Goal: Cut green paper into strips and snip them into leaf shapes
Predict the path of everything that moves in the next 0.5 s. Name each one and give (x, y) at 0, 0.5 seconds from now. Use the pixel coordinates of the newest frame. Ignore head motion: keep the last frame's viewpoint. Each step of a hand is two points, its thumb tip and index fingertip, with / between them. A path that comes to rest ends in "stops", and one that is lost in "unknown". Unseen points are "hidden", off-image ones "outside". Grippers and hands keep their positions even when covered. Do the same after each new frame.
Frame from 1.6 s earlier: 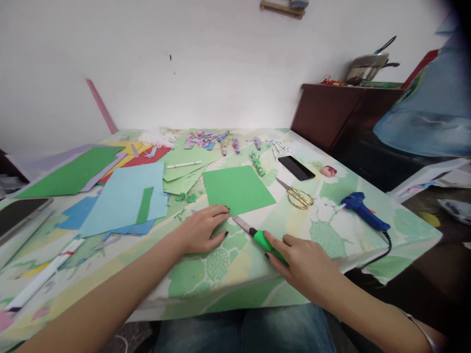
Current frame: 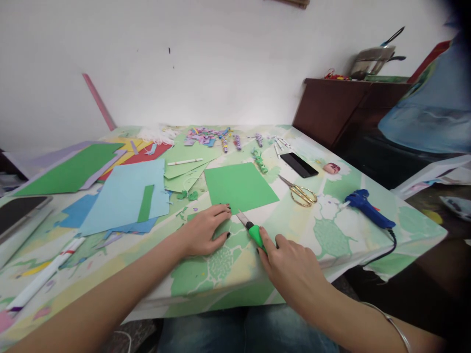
right hand: (266, 252)/(263, 230) (260, 243)/(258, 223)

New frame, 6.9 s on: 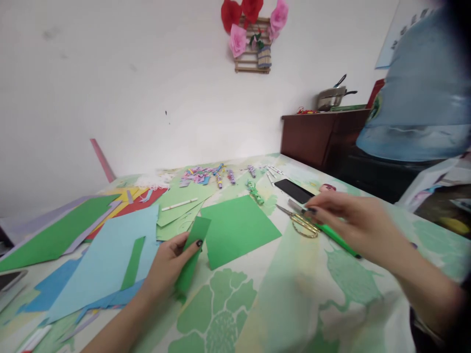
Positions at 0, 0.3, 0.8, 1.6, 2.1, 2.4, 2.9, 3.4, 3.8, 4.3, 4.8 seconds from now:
green utility knife: (327, 230) hidden hidden (316, 227) stops
gold scissors: (300, 222) (300, 222) (292, 223) (243, 223) (240, 231) (232, 235) (228, 240) (226, 242) (225, 243) stops
wide green paper strip: (192, 255) (208, 248) (211, 253) (205, 249) (209, 257) (205, 269) (209, 270) (204, 276) stops
left hand: (206, 242)/(205, 244) (220, 238)/(221, 239) (221, 233)/(221, 243) (220, 223)/(223, 229) (225, 237)/(225, 243) (224, 242)/(225, 243) (225, 242)/(227, 242) (224, 239)/(227, 250) stops
right hand: (309, 211)/(305, 206) (305, 227)/(305, 230) (293, 226)/(295, 211) (238, 231)/(252, 241) (243, 257)/(255, 259) (239, 257)/(252, 261) (239, 258)/(250, 266) (239, 264)/(251, 265) (238, 265)/(251, 267) (236, 268)/(250, 269) (236, 264)/(251, 270)

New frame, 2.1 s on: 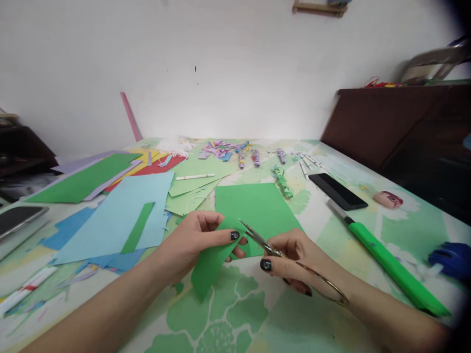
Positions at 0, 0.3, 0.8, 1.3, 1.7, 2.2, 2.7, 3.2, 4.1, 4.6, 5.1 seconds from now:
gold scissors: (283, 258) (266, 266) (258, 277) (253, 278) (248, 275) (242, 271) (241, 270) (238, 269) (239, 269) (241, 269) (242, 265)
wide green paper strip: (215, 256) (208, 270) (212, 272) (204, 278) (203, 280) (204, 281) (204, 280) (204, 279) (204, 279) (204, 279) (206, 273)
left hand: (241, 234)/(239, 242) (239, 241)/(239, 241) (240, 242)/(242, 240) (238, 236)/(240, 251) (237, 237)/(239, 254) (239, 239)/(242, 253) (238, 240)/(241, 254) (238, 239)/(240, 253) (238, 240)/(238, 254) stops
right hand: (261, 270)/(276, 276) (255, 269)/(272, 276) (256, 270)/(268, 281) (253, 276)/(269, 280) (252, 277)/(269, 282) (249, 281)/(267, 284) (249, 274)/(267, 285) (249, 275)/(272, 285) (249, 274)/(275, 285) (250, 273)/(271, 288) (249, 270)/(269, 285)

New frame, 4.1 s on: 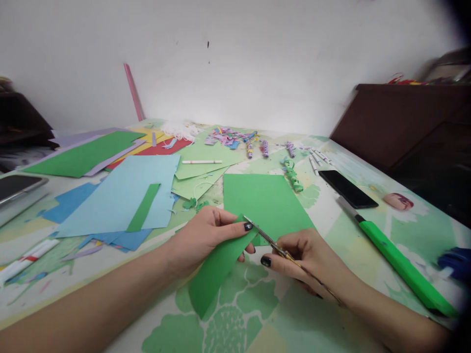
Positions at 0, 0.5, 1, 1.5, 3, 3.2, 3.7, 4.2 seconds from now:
right hand: (263, 262)/(289, 275) (263, 261)/(284, 277) (263, 258)/(283, 275) (265, 259)/(280, 277) (263, 257)/(275, 275) (263, 258)/(277, 276) (266, 258)/(272, 277) (264, 258)/(279, 279)

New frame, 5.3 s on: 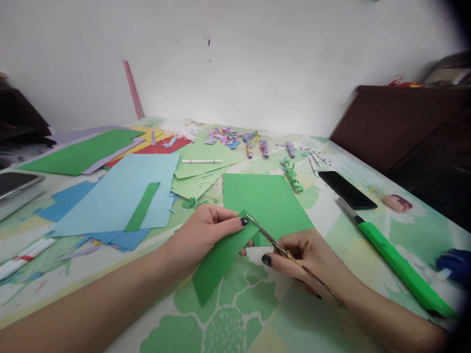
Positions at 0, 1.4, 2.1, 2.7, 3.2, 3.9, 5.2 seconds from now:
right hand: (265, 259)/(285, 276) (263, 261)/(276, 279) (265, 260)/(285, 276) (265, 257)/(281, 276) (263, 259)/(281, 280) (264, 260)/(280, 275) (262, 260)/(274, 278)

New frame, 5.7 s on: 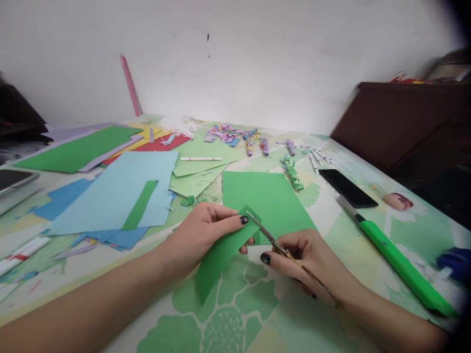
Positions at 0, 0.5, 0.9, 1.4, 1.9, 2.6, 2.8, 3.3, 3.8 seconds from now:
right hand: (261, 260)/(274, 277) (263, 263)/(281, 283) (263, 260)/(278, 281) (263, 262)/(280, 276) (263, 261)/(276, 276) (263, 261)/(280, 276) (262, 261)/(279, 276) (263, 262)/(274, 275) (263, 259)/(273, 276)

